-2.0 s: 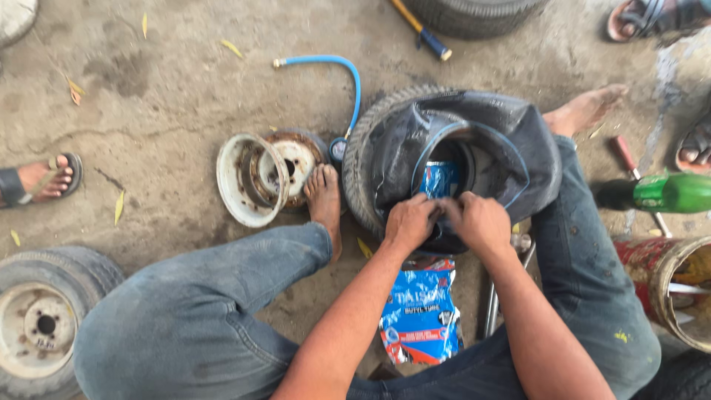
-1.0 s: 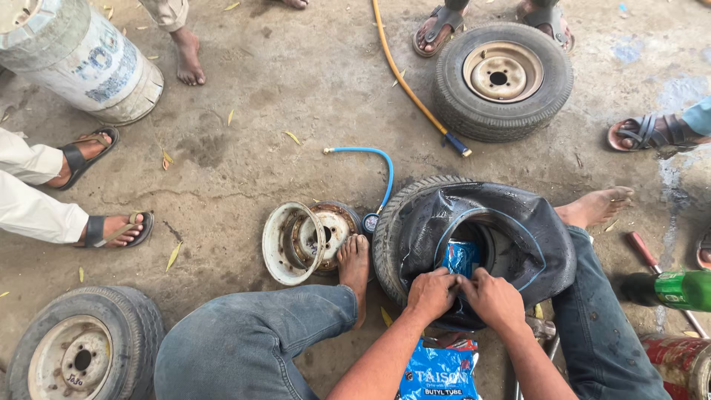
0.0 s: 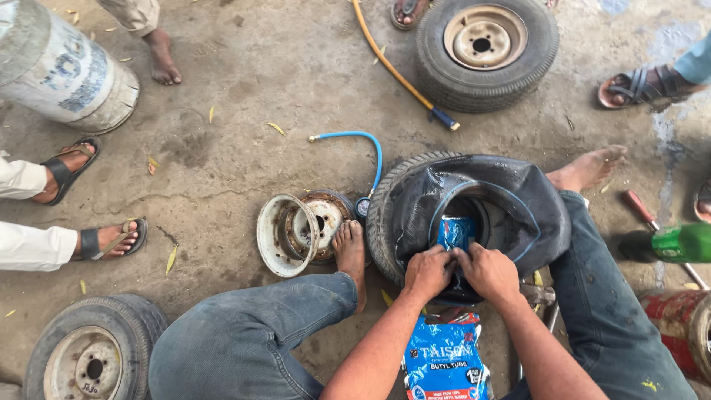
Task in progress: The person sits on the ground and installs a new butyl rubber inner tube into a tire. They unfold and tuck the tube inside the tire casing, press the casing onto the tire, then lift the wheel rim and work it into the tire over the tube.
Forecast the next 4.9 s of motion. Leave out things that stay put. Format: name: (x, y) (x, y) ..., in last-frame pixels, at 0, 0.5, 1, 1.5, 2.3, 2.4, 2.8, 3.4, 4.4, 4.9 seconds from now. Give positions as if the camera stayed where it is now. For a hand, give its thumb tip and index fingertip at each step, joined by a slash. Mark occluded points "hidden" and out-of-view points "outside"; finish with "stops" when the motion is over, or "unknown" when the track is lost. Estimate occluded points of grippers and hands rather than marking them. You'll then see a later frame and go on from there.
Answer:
black rubber inner tube: (480, 224) (481, 224) (484, 229) (433, 203) (468, 174) (468, 174) (468, 174) (454, 226) (431, 213) (457, 201)
orange air hose with blue nozzle: (401, 80) (401, 80) (401, 80) (401, 80) (413, 86) (412, 85) (395, 94) (291, 163) (357, 272) (314, 260)
left hand: (454, 262)/(452, 259) (450, 263)/(454, 254) (450, 253)/(445, 254) (438, 233)/(434, 230) (431, 119)/(440, 109) (438, 120)/(449, 105) (422, 132)/(421, 134) (388, 185)/(365, 178) (357, 226)/(352, 242) (397, 175)/(415, 189)
right hand: (455, 253)/(473, 256) (453, 259)/(464, 254) (464, 238)/(478, 240) (494, 278)/(502, 273) (497, 302)/(497, 278) (492, 313)/(490, 286) (490, 311)/(488, 287) (479, 272)/(485, 257) (531, 319)/(525, 327) (476, 256)/(451, 241)

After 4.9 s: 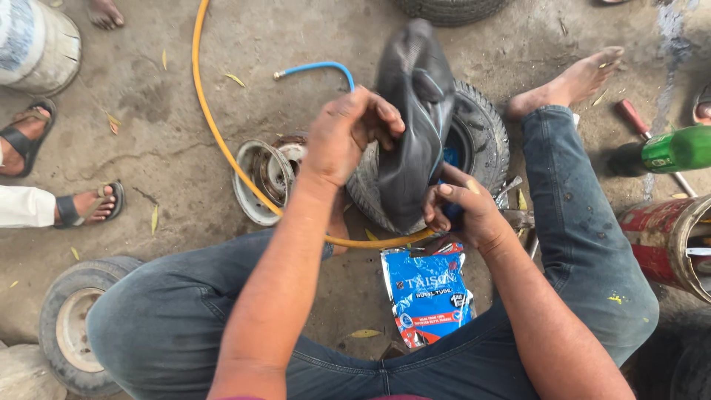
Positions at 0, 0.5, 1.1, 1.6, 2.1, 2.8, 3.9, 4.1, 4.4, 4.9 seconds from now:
black rubber inner tube: (414, 124) (426, 150) (376, 131) (384, 138) (378, 131) (419, 144) (427, 143) (431, 141) (432, 142) (438, 142)
orange air hose with blue nozzle: (267, 203) (239, 197) (211, 246) (246, 177) (222, 161) (242, 179) stops
left hand: (354, 103)/(377, 118) (423, 168)/(441, 181) (355, 107)/(396, 112) (401, 137)/(418, 136) (391, 137)/(409, 139) (423, 149)/(432, 160) (434, 159)/(427, 142) (388, 122)/(428, 135) (386, 118)/(434, 127) (403, 102)/(415, 117)
right hand: (447, 185)/(425, 173) (478, 168)/(441, 174) (631, 309)/(572, 313) (437, 154)/(428, 179) (420, 224)/(416, 254) (424, 176)/(409, 192) (406, 187)/(403, 186) (406, 188)/(405, 188) (411, 193)/(407, 192) (438, 174)/(418, 180)

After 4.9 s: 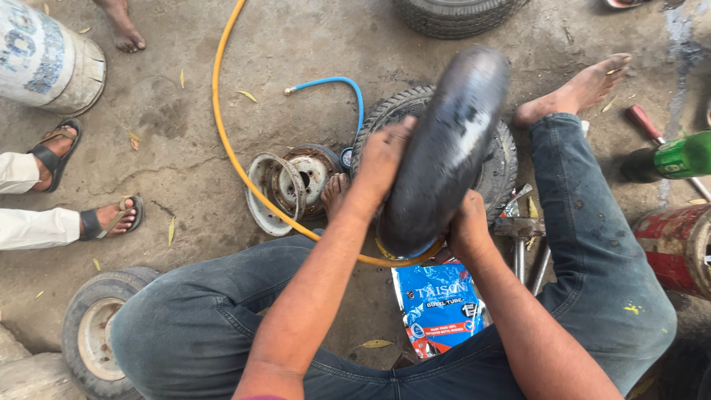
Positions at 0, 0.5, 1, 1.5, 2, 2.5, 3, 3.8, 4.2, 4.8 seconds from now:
black rubber inner tube: (444, 152) (461, 150) (449, 148) (452, 143) (460, 143) (467, 145) (465, 143) (472, 142) stops
orange air hose with blue nozzle: (253, 189) (250, 186) (249, 186) (251, 176) (248, 170) stops
left hand: (410, 114)/(422, 128) (495, 167)/(436, 96) (479, 156)/(422, 93) (454, 179)/(425, 116) (466, 179)/(435, 118) (479, 187)/(437, 121) (482, 190)/(437, 121) (490, 195)/(438, 122) stops
right hand: (446, 183)/(426, 189) (461, 181)/(449, 187) (450, 180)/(441, 180) (465, 165)/(457, 180) (462, 162)/(445, 160) (462, 164)/(447, 155) (463, 163)/(447, 159) (466, 164)/(452, 156) stops

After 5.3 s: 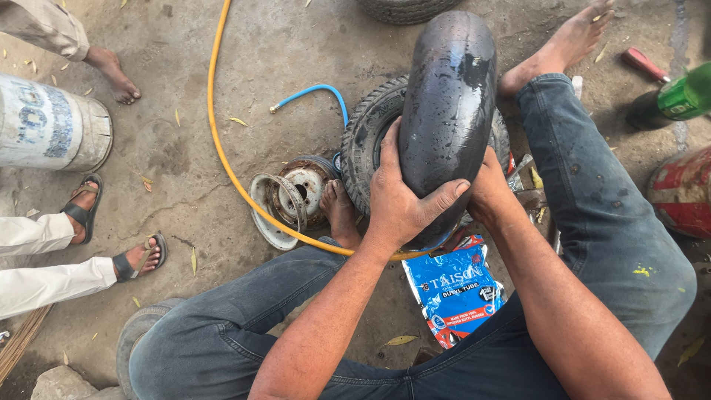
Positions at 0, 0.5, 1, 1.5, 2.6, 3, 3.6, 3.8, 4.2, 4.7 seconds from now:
black rubber inner tube: (447, 128) (446, 125) (441, 127) (439, 121) (442, 107) (448, 105) (451, 126) (452, 140) (444, 140) (434, 136)
left hand: (463, 185)/(399, 117) (466, 183)/(398, 116) (458, 185)/(394, 118) (456, 182)/(392, 114) (451, 183)/(434, 109) (451, 190)/(443, 119) (411, 152)/(400, 98) (430, 174)/(369, 71) (438, 165)/(388, 78) (436, 159)/(428, 47)
right hand: (448, 151)/(436, 143) (448, 150)/(436, 140) (444, 153)/(431, 146) (449, 151)/(434, 145) (528, 122)/(500, 93) (547, 113)/(509, 98) (452, 203)/(519, 83) (458, 219)/(500, 90) (506, 149)/(525, 99) (521, 114)/(548, 84)

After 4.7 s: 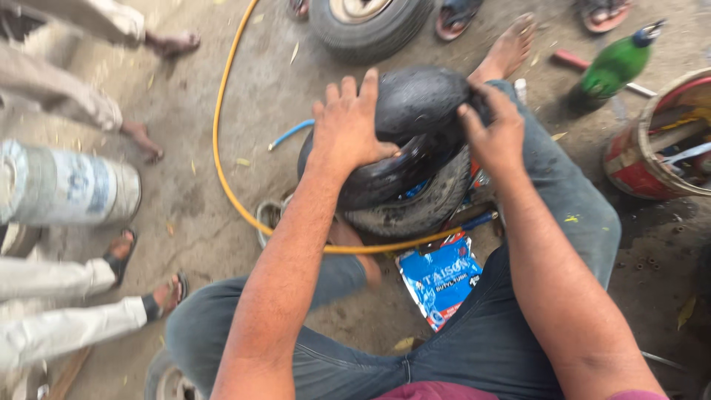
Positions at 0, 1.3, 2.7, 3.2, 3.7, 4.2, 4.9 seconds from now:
black rubber inner tube: (391, 138) (385, 132) hidden hidden (373, 126) (364, 156) (371, 147)
left hand: (395, 155)/(369, 69) (391, 137)/(368, 56) unknown
right hand: (460, 110)/(475, 83) (459, 64)/(463, 60) outside outside (585, 304)/(648, 302) (658, 215)/(680, 202) (469, 174)/(488, 134)

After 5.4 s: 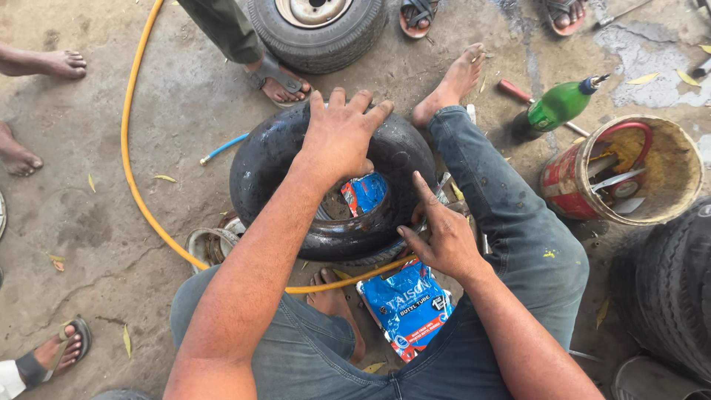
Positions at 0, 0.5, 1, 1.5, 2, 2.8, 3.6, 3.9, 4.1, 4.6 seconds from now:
right hand: (402, 233)/(419, 173) (411, 226)/(433, 165) (415, 223)/(437, 166) (413, 224)/(434, 166) (431, 232)/(415, 169) (407, 248)/(417, 234) (410, 240)/(417, 228) (410, 239)/(417, 228) (409, 238)/(412, 211) (425, 215)/(459, 155)

